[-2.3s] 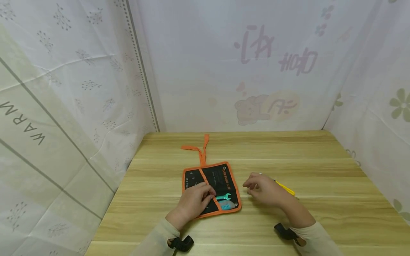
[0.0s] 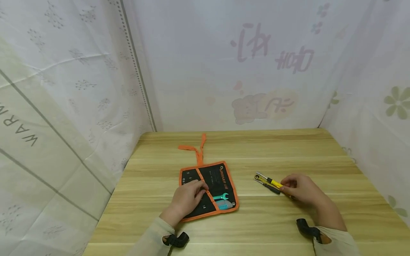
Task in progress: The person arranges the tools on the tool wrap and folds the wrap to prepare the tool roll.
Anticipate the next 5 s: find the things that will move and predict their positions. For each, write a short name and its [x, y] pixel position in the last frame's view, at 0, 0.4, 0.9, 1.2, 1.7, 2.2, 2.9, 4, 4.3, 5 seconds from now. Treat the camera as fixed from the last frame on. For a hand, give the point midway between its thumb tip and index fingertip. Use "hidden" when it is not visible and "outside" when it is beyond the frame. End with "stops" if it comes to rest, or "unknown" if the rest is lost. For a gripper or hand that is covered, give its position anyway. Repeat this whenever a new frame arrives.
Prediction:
yellow-handled screwdriver: [274, 183] [274, 183] [273, 182] [270, 181] [262, 182] [254, 183] [244, 184] [234, 187] [229, 189] [223, 190]
right hand: [277, 188] [277, 190] [276, 188] [272, 187] [264, 188] [256, 188] [246, 188] [235, 190] [231, 190] [224, 190]

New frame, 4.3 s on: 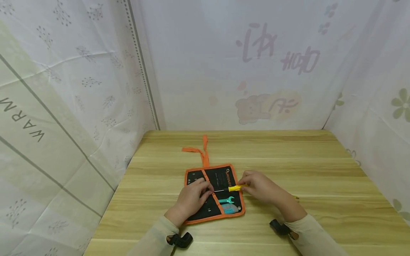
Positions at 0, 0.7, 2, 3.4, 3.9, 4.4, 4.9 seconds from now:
yellow-handled screwdriver: [233, 189] [226, 189] [219, 192] stops
right hand: [234, 190] [226, 190] [217, 194] [218, 193] [229, 189] [244, 184] [256, 182]

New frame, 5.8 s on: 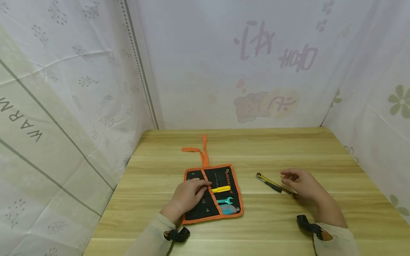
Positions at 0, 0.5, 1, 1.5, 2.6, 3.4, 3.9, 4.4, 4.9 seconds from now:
gold combination wrench: [276, 185] [276, 185] [276, 184] [278, 180] [274, 176] [265, 171] [247, 171] [231, 174] [226, 179]
right hand: [277, 177] [278, 180] [279, 188] [282, 186] [277, 180] [269, 176] [254, 178] [238, 180] [232, 182]

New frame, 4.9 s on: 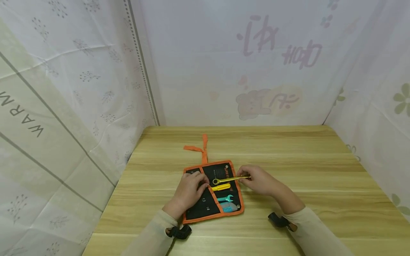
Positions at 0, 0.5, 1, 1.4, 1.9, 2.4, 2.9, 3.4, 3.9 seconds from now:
gold combination wrench: [231, 179] [228, 180] [224, 181] [222, 184] stops
right hand: [233, 181] [229, 180] [227, 180] [225, 184] [224, 186] [225, 187] [227, 188] [232, 188] [228, 186]

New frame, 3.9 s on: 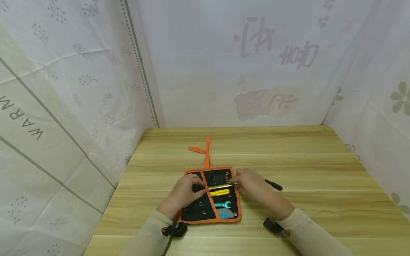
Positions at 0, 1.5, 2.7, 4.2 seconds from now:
gold combination wrench: [222, 186] [218, 187] [213, 188] [216, 190]
right hand: [227, 186] [227, 190] [218, 189] [240, 179]

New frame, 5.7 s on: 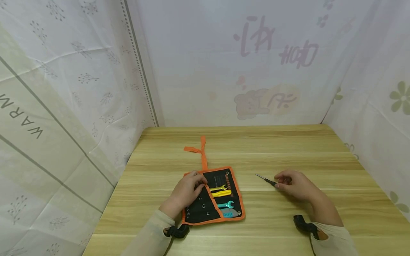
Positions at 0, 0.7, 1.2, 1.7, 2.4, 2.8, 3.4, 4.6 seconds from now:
small black screwdriver: [270, 182] [269, 182] [268, 181] [266, 178] [262, 175] [257, 174] [249, 173] [237, 175]
right hand: [271, 184] [272, 188] [271, 187] [267, 184] [263, 181] [258, 180] [250, 178] [238, 179]

